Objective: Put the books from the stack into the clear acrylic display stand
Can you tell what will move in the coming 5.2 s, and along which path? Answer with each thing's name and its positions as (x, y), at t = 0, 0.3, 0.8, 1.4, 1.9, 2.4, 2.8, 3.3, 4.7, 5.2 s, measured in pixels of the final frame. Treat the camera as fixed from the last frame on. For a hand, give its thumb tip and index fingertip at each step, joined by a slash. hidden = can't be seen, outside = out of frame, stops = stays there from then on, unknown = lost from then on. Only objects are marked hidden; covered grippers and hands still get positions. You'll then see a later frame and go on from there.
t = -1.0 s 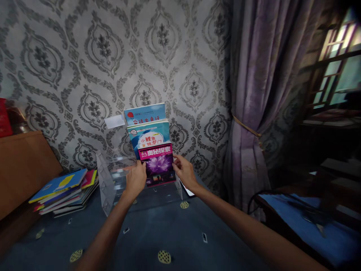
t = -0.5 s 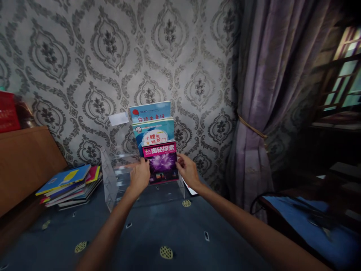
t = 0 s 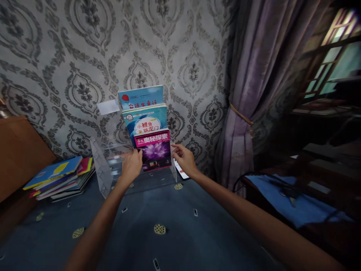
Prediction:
blue book with yellow heart: (55, 172) (55, 172) (55, 172) (55, 172) (55, 172) (55, 172) (55, 172) (55, 171) (77, 226) (115, 243)
left hand: (140, 152)/(139, 154) (140, 153)/(139, 154) (140, 153)/(139, 155) (141, 161)/(139, 158) (115, 205)/(120, 201) (83, 205)/(90, 200) (73, 186)/(74, 182) (73, 172)/(70, 168) (60, 230)/(57, 223) (106, 231)/(109, 214)
right hand: (173, 153)/(169, 146) (176, 160)/(172, 154) (160, 195)/(155, 194) (158, 215)/(150, 213) (155, 211)/(150, 210) (151, 212)/(149, 210) (152, 212)/(150, 211) (150, 211)/(150, 213) (151, 215)/(148, 216) (152, 216)/(147, 217)

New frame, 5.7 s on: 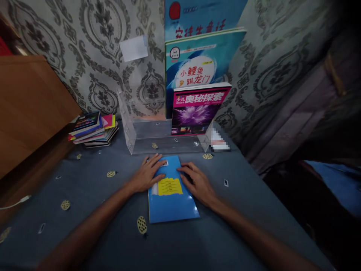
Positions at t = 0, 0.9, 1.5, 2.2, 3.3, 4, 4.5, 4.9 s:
blue book with yellow heart: (170, 188) (170, 187) (170, 188) (172, 187) (173, 185) (174, 182) (170, 185) (163, 179)
left hand: (164, 174)/(166, 162) (146, 161)/(150, 153) (150, 165)/(154, 163) (177, 164)/(181, 159) (182, 182)/(191, 176) (188, 216)/(199, 207) (189, 223)/(189, 220) (174, 199)/(170, 200)
right hand: (182, 174)/(175, 171) (153, 177)/(149, 165) (174, 169)/(169, 159) (185, 153)/(176, 149) (185, 155)/(176, 150) (184, 156)/(176, 151) (186, 159)/(178, 154) (196, 174)/(185, 172)

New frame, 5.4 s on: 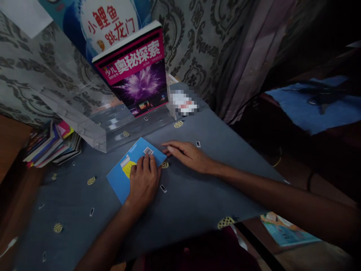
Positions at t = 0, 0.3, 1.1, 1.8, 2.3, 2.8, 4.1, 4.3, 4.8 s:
left hand: (158, 165)/(153, 155) (156, 164)/(154, 159) (152, 163)/(152, 158) (157, 164)/(154, 160) (131, 165)/(129, 158) (129, 171)/(126, 170) (151, 189)/(153, 177) (150, 189)/(153, 178) (148, 188)/(153, 178)
right hand: (167, 148)/(158, 146) (170, 144)/(160, 142) (171, 144)/(161, 141) (168, 155)/(157, 150) (165, 163)/(156, 155) (151, 150)/(144, 142) (160, 169)/(149, 167) (161, 173)/(147, 169) (161, 175)/(147, 173)

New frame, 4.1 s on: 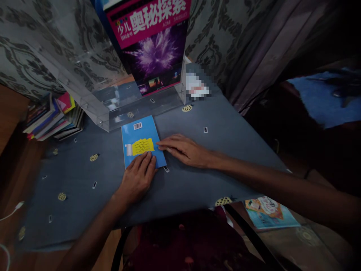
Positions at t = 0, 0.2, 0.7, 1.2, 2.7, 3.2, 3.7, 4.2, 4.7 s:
blue book with yellow heart: (143, 144) (143, 144) (143, 144) (143, 144) (142, 147) (143, 146) (145, 146) (148, 140) (162, 140)
left hand: (154, 168)/(158, 158) (154, 168)/(157, 158) (152, 167)/(158, 158) (157, 168)/(157, 158) (131, 143)/(125, 132) (125, 123)/(120, 124) (130, 126)/(123, 129) (137, 118)/(132, 104) (138, 160)/(151, 158)
right hand: (166, 150)/(154, 147) (168, 153)/(153, 148) (168, 154)/(154, 151) (166, 169)/(159, 170) (165, 166)/(160, 167) (165, 165)/(166, 168) (166, 166)/(167, 169) (167, 163)/(163, 166) (178, 107)/(168, 118)

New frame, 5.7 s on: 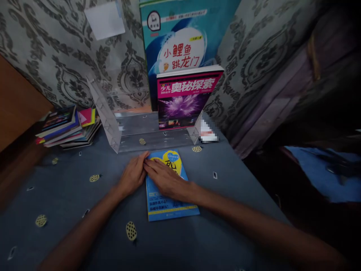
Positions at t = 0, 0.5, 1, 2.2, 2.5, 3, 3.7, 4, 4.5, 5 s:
blue book with yellow heart: (170, 184) (170, 183) (167, 183) (160, 193) (160, 193) (161, 194) (164, 195) (164, 195) (160, 193) (160, 178)
left hand: (145, 167)/(150, 153) (148, 166)/(151, 154) (148, 166)/(154, 158) (185, 187)/(179, 169) (181, 183)/(180, 172) (182, 182)/(179, 177) (184, 180)/(179, 181) (185, 180)/(179, 179) (183, 186)/(180, 173) (168, 165)/(167, 156)
right hand: (153, 179)/(140, 167) (170, 161)/(163, 152) (180, 156)/(170, 149) (194, 165)/(183, 155) (196, 164)/(185, 154) (199, 162)/(189, 151) (206, 158)/(196, 148) (205, 161)/(194, 150) (190, 169)/(181, 166) (172, 157)/(165, 150)

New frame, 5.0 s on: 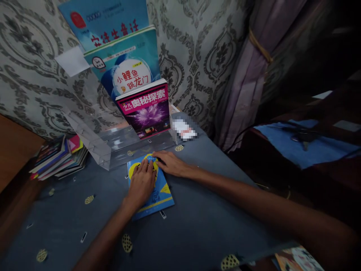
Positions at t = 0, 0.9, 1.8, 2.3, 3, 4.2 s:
left hand: (154, 170)/(153, 163) (164, 209)/(168, 196) (163, 207)/(167, 195) (146, 230)/(157, 210) (141, 186)/(143, 175) (132, 174)/(131, 172)
right hand: (157, 162)/(150, 157) (156, 162)/(149, 157) (176, 203)/(165, 201) (179, 210)/(164, 209) (154, 182)/(147, 169) (150, 170)/(151, 157)

